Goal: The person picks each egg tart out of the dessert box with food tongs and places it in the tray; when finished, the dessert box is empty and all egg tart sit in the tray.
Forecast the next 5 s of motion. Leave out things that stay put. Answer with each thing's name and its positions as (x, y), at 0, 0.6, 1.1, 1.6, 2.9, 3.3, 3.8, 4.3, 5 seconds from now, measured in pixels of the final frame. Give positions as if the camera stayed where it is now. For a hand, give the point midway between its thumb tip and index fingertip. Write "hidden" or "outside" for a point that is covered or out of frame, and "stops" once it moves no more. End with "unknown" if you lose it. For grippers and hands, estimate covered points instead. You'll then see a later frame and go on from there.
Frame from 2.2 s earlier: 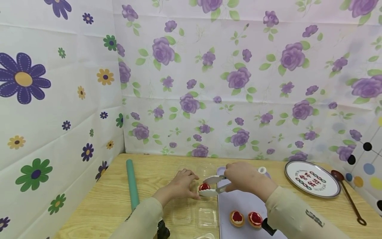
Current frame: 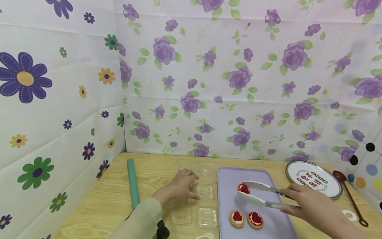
metal food tongs with white tips: (272, 198) (276, 206) (277, 206) (278, 204) (258, 187) (243, 183) (225, 179) (212, 179) (203, 178)
egg tart with red topping: (244, 190) (248, 199) stops
left hand: (198, 186) (198, 186) (198, 186) (197, 185) (173, 182) (174, 182) stops
right hand: (274, 200) (280, 209) (280, 209) (280, 206) (260, 188) (245, 183) (228, 178) (215, 177) (206, 178)

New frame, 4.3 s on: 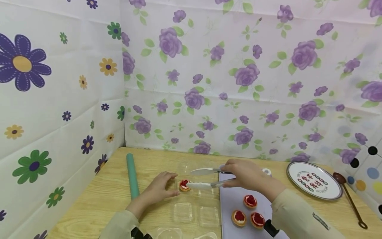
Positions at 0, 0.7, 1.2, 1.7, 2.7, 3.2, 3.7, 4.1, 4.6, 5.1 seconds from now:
metal food tongs with white tips: (216, 178) (207, 177) (205, 177) (205, 177) (204, 179) (216, 177) (234, 181) (249, 187) (261, 195) (263, 204)
egg tart with red topping: (184, 185) (184, 185) (183, 184) (185, 185) (183, 182) (189, 175) (204, 173) (217, 176) (229, 184) (233, 194)
right hand: (219, 177) (210, 176) (207, 177) (207, 177) (207, 177) (218, 177) (238, 181) (253, 187) (264, 197) (266, 206)

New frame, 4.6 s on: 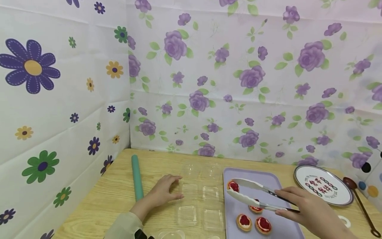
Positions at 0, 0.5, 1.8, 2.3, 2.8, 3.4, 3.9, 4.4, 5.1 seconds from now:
metal food tongs with white tips: (267, 199) (269, 209) (269, 208) (265, 206) (266, 207) (264, 205) (271, 204) (283, 204) (299, 203)
egg tart with red topping: (233, 187) (237, 198) (238, 205) stops
right hand: (270, 201) (272, 210) (273, 210) (267, 207) (267, 208) (265, 205) (273, 204) (288, 207) (303, 207)

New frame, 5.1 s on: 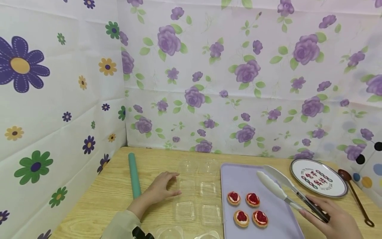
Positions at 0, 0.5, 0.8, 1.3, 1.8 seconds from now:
metal food tongs with white tips: (295, 197) (303, 199) (312, 200) (317, 205) (318, 208)
right hand: (298, 200) (307, 203) (314, 206) (318, 209) (319, 213)

